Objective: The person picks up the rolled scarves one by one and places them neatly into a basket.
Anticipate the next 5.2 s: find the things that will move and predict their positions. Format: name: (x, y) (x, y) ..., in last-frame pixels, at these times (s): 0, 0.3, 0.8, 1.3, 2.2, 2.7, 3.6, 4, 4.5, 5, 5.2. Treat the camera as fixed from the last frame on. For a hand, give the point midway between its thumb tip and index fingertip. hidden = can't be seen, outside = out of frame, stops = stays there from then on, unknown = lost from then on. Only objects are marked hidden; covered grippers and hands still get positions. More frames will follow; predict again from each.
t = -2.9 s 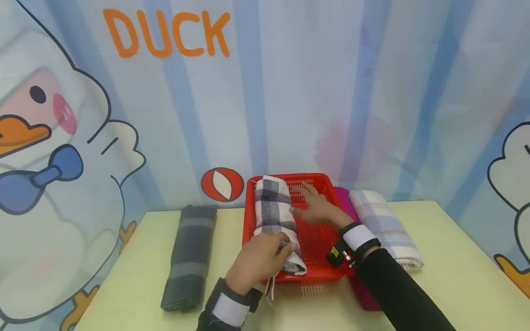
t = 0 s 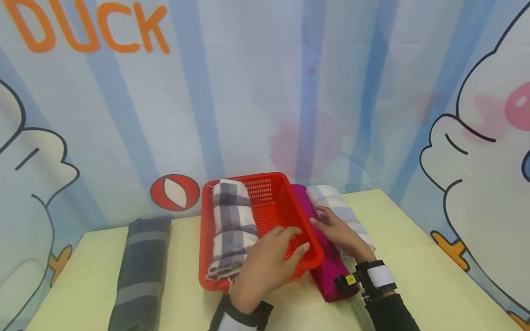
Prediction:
magenta rolled scarf: (322, 244) (322, 244) (322, 244) (322, 244) (320, 244) (321, 240) (321, 242) (322, 240) (324, 240) (327, 234) (327, 231)
left hand: (301, 236) (299, 233) (294, 227) (286, 221) (282, 219) stops
right hand: (308, 211) (306, 215) (306, 219) (307, 225) (308, 219) (308, 214) (308, 211) (309, 210) (310, 210) (317, 201) (318, 198)

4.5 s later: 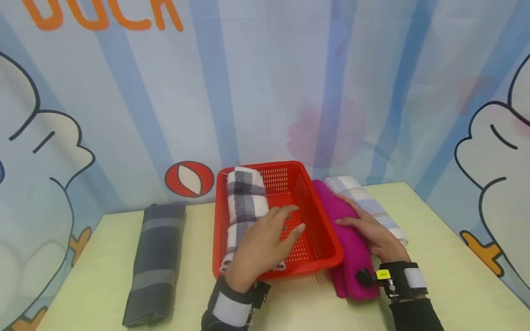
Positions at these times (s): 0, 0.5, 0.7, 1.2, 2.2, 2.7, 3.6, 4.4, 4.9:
magenta rolled scarf: (344, 238) (349, 232) (349, 229) (352, 221) (348, 216) (337, 213) (326, 211) (311, 210) (304, 205)
left hand: (298, 216) (297, 216) (299, 216) (304, 218) (307, 216) (310, 214) (310, 211) (307, 213) (304, 213)
right hand: (329, 204) (337, 195) (339, 192) (344, 185) (342, 180) (336, 179) (327, 181) (314, 180) (306, 177)

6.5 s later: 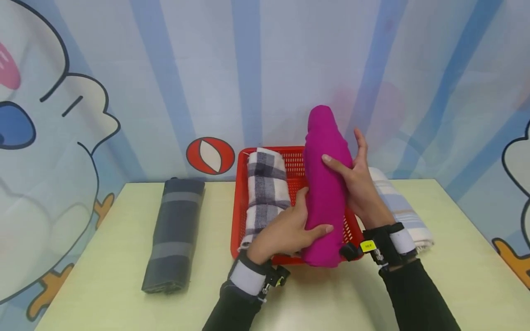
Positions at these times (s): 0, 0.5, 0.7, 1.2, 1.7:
right hand: (335, 143) (329, 139) (326, 138) (326, 131) (323, 127)

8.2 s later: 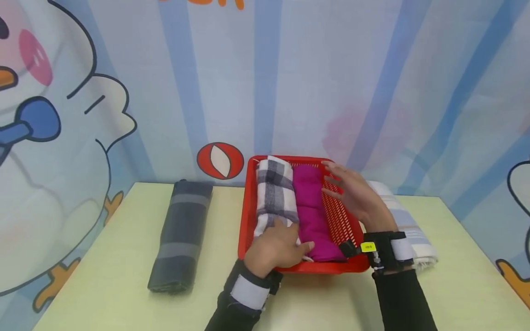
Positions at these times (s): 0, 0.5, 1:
left hand: (300, 232) (293, 198) (276, 186)
right hand: (320, 165) (309, 167) (297, 170)

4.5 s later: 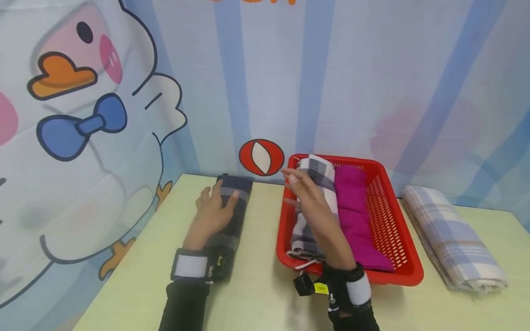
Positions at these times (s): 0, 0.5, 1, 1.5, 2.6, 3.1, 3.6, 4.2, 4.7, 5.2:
dark gray striped rolled scarf: (224, 227) (224, 227) (223, 227) (223, 227) (227, 226) (227, 226) (228, 221) (232, 214) (236, 209) (240, 206)
left hand: (230, 186) (225, 191) (224, 194) (224, 199) (226, 207) (224, 204) (223, 199) (226, 193) (229, 188) (233, 184)
right hand: (283, 175) (274, 178) (263, 183) (255, 188) (259, 186) (261, 186) (264, 185) (266, 185) (270, 182) (275, 179)

